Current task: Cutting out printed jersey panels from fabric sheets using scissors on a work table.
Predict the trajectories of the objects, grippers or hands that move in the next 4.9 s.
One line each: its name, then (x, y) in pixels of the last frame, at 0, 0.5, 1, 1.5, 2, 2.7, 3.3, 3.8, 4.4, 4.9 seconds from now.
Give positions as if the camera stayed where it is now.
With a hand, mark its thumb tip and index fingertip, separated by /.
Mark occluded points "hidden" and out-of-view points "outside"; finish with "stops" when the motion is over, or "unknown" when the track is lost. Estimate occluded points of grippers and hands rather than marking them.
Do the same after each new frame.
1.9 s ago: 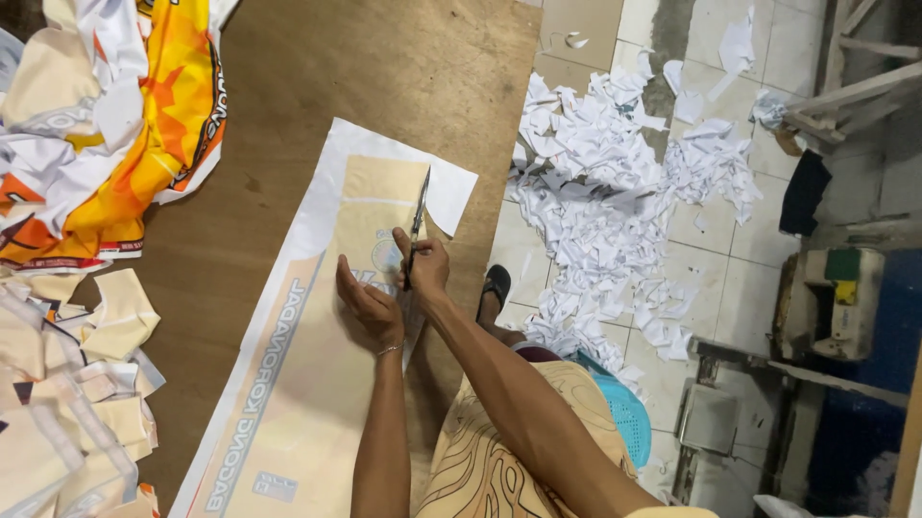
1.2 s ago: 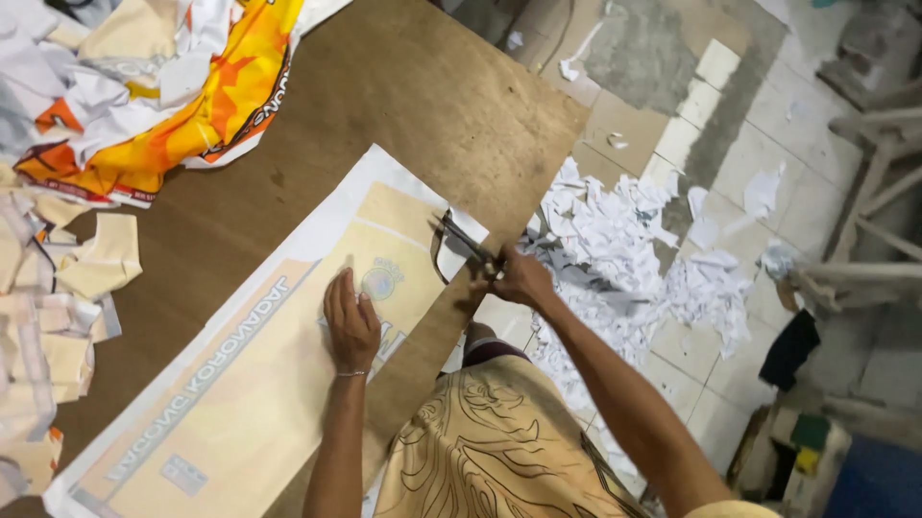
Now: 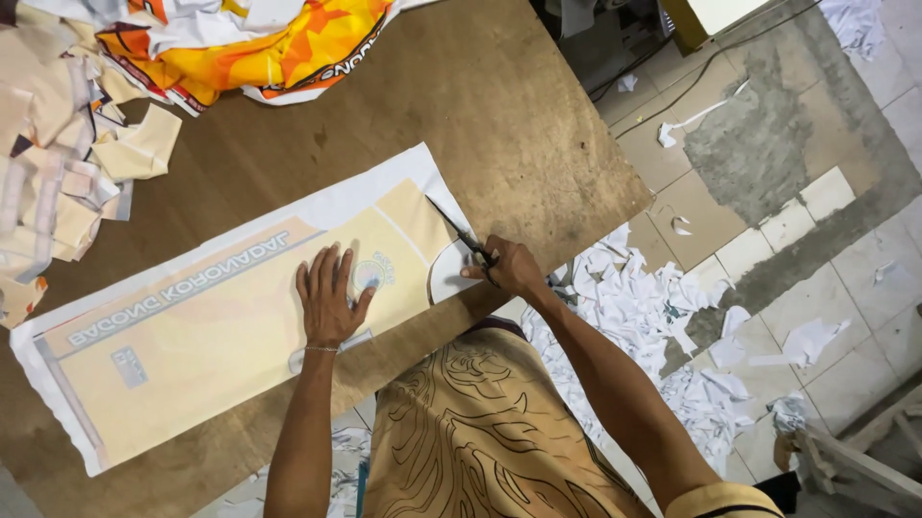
black-handled scissors: (467, 239) (444, 218) (455, 191) (433, 153) (424, 155) (396, 181) (380, 223) (347, 247) (315, 248) (320, 203)
cream printed jersey panel: (245, 317) (228, 310) (231, 316) (238, 305) (240, 315) (242, 321) (225, 323) (220, 326) (233, 324) (222, 318)
left hand: (374, 285)/(350, 250) (371, 285)/(343, 248) (408, 267)/(380, 238) (476, 244)/(440, 223) (475, 239)/(441, 224) (477, 243)/(444, 224) (404, 261)/(392, 244) (353, 304)/(347, 290) (354, 308)/(352, 289) (374, 296)/(349, 275)
right hand: (468, 269)/(483, 255) (453, 247)/(461, 237) (485, 212)/(488, 193) (469, 165)/(444, 129) (457, 168)/(424, 141) (434, 194)/(417, 169) (390, 245)/(398, 216) (363, 278)/(382, 255) (312, 277)/(334, 261) (342, 228)/(341, 185)

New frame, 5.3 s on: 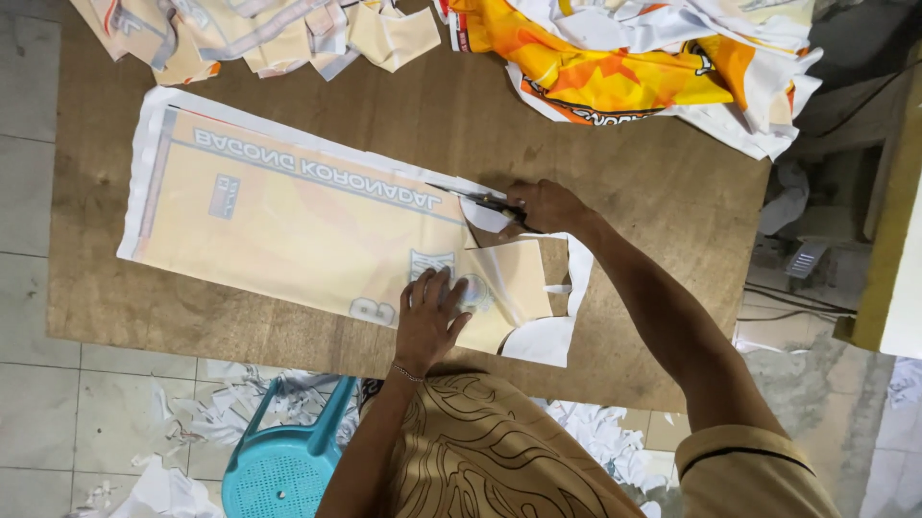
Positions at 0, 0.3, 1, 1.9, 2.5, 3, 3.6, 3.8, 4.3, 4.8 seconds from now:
black-handled scissors: (487, 203) (458, 196) (403, 183) (332, 165) (296, 149) (267, 137) (205, 121) (189, 113) (552, 239) (484, 301)
cream printed jersey panel: (343, 233) (349, 235) (334, 237) (323, 241) (306, 236) (300, 230) (299, 241) (299, 246) (310, 241) (336, 249)
long white fabric offcut: hidden hidden hidden hidden hidden hidden hidden (481, 224) (500, 223) hidden
left hand: (469, 315)/(463, 283) (471, 318)/(465, 284) (462, 331)/(461, 287) (174, 264)/(120, 235) (173, 258)/(112, 233) (172, 259)/(114, 234) (171, 263)/(114, 240) (171, 267)/(113, 243) (176, 271)/(120, 245) (507, 347)/(500, 288)
right hand: (495, 237)/(509, 205) (467, 233)/(479, 197) (405, 225)/(429, 184) (340, 209)/(365, 168) (304, 193)/(326, 160) (277, 180)/(296, 144) (223, 170)/(246, 125) (222, 148)/(232, 124) (545, 273)/(564, 258) unknown

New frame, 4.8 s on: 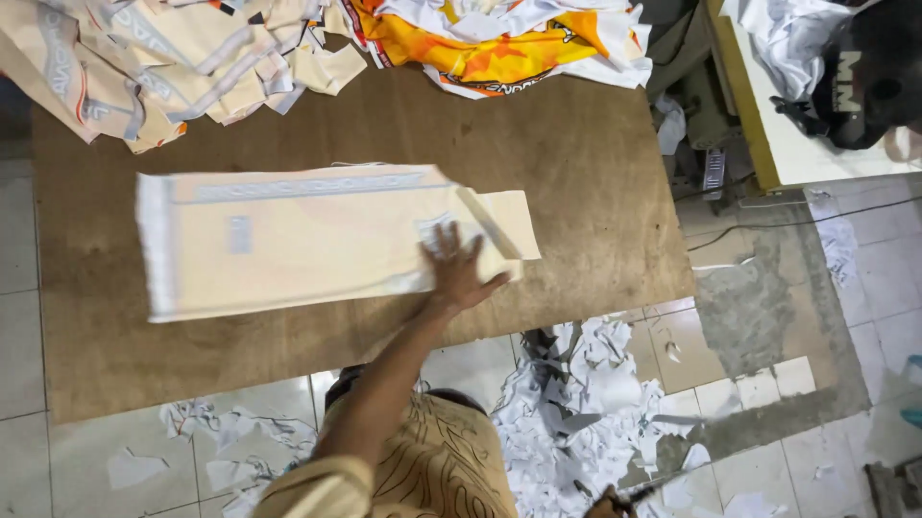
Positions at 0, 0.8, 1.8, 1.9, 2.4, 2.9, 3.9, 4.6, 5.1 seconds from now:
black-handled scissors: (475, 257) (407, 380) (349, 362) (342, 348) (331, 325) (323, 296) (410, 230) (593, 232) (598, 234)
cream printed jersey panel: (334, 242) (468, 239) (441, 243) (441, 242) (444, 243) (436, 241) (465, 236) (490, 244) (444, 268)
left hand: (509, 273)/(484, 235) (331, 368)/(330, 349) (334, 344)/(311, 330) (335, 344)/(312, 330) (336, 347)/(312, 334) (335, 346)/(313, 335) (316, 357)/(307, 354) (443, 240)/(408, 222) (386, 230)/(381, 236)

